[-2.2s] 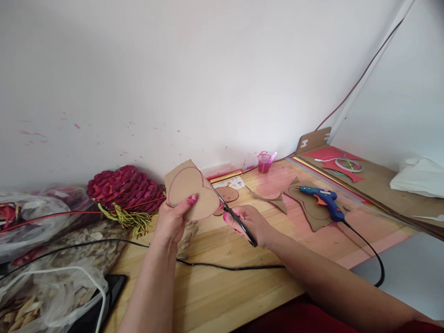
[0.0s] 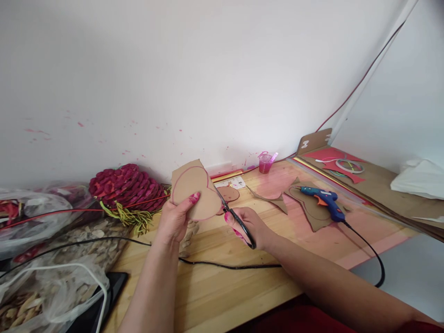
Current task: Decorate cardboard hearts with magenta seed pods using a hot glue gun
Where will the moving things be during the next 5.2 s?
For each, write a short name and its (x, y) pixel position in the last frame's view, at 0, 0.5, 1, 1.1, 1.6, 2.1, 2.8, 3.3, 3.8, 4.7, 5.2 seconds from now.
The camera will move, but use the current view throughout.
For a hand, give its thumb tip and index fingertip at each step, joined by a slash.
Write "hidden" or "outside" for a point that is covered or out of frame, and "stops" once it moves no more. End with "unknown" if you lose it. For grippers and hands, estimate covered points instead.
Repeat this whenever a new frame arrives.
cardboard heart with red outline: (195, 191) (193, 191) (194, 193) (193, 193) (192, 194) (190, 196) (191, 198) (190, 199) (191, 200) (196, 190) (182, 186)
black-handled scissors: (234, 215) (232, 216) (232, 217) (232, 217) (232, 219) (231, 221) (231, 222) (229, 223) (229, 224) (228, 220) (228, 226)
left hand: (200, 195)/(192, 185) (199, 194)/(191, 183) (200, 196)/(191, 184) (200, 196)/(191, 183) (198, 197)/(191, 183) (196, 198)/(190, 185) (197, 200)/(191, 186) (197, 201)/(191, 187) (197, 201)/(191, 187) (201, 194)/(196, 187) (187, 190)/(178, 183)
right hand: (222, 218)/(239, 229) (221, 222)/(236, 231) (221, 222)/(236, 229) (221, 221)/(237, 230) (221, 222)/(239, 231) (220, 227)/(238, 234) (219, 228)/(238, 234) (218, 229)/(239, 235) (218, 229)/(238, 237) (216, 224)/(233, 229) (215, 229)/(235, 231)

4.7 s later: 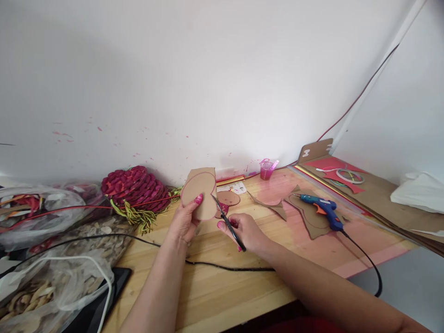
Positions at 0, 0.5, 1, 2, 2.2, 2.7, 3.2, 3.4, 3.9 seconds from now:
cardboard heart with red outline: (199, 193) (186, 189) (213, 199) (216, 201) (216, 201) (216, 201) (216, 201) (216, 200) (212, 200)
black-handled scissors: (228, 223) (228, 229) (241, 212) stops
left hand: (203, 197)/(199, 190) (191, 193)/(183, 185) (217, 203)/(211, 192) (222, 204)/(212, 192) (222, 204)/(212, 193) (222, 204)/(213, 193) (222, 205)/(213, 193) (223, 205)/(213, 193) (217, 201)/(208, 191)
right hand: (217, 226)/(233, 232) (216, 230)/(234, 234) (227, 208)/(233, 222) (231, 204)/(237, 218) (232, 203)/(238, 219) (232, 203)/(238, 219) (232, 204)/(239, 221) (232, 205)/(239, 222) (228, 209)/(240, 222)

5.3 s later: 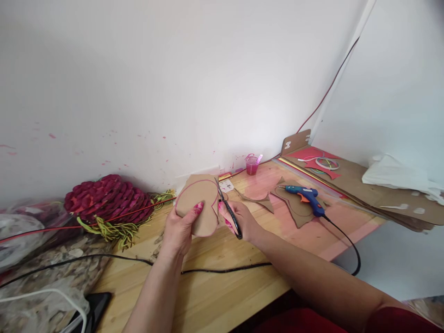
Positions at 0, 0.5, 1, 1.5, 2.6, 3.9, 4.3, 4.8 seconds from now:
cardboard heart with red outline: (198, 204) (195, 205) (193, 206) (193, 205) (193, 205) (185, 205) stops
left hand: (203, 203)/(193, 191) (202, 204)/(191, 191) (199, 204)/(189, 193) (197, 203)/(188, 193) (195, 202)/(186, 192) (181, 199)/(174, 194) (187, 201)/(181, 193) (186, 201)/(179, 193)
right hand: (219, 204)/(228, 219) (219, 206)/(229, 221) (216, 208)/(231, 222) (217, 208)/(230, 223) (217, 205)/(228, 219) (212, 215)/(227, 225) (214, 210)/(226, 224) (213, 211)/(229, 224)

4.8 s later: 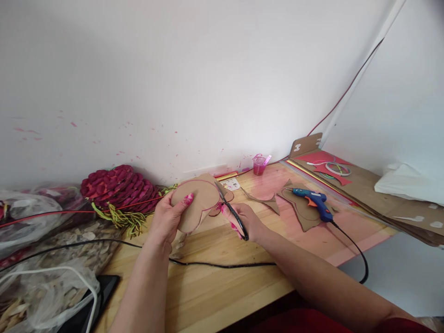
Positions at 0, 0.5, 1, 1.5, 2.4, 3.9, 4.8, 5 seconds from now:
cardboard heart with red outline: (194, 202) (193, 202) (194, 203) (191, 204) (190, 205) (189, 205) (195, 193) (194, 192)

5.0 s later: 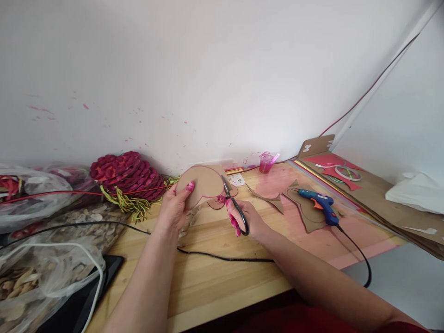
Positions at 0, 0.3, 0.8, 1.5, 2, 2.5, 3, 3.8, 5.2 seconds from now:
cardboard heart with red outline: (201, 184) (185, 180) (186, 180) (189, 180) (193, 180) (207, 187) (203, 191) (202, 192) (195, 195)
left hand: (195, 184)/(191, 179) (177, 179)/(172, 178) (180, 179)/(175, 178) (183, 180)/(176, 178) (186, 180)/(180, 178) (202, 186)/(197, 180) (201, 188)/(191, 172) (200, 190)/(191, 173) (194, 191)/(189, 175)
right hand: (224, 199)/(232, 218) (219, 209)/(227, 225) (218, 211)/(228, 227) (226, 199)/(229, 222) (226, 197)/(229, 221) (230, 193)/(231, 214) (226, 199)/(233, 218) (225, 202)/(235, 219) (220, 212)/(235, 223)

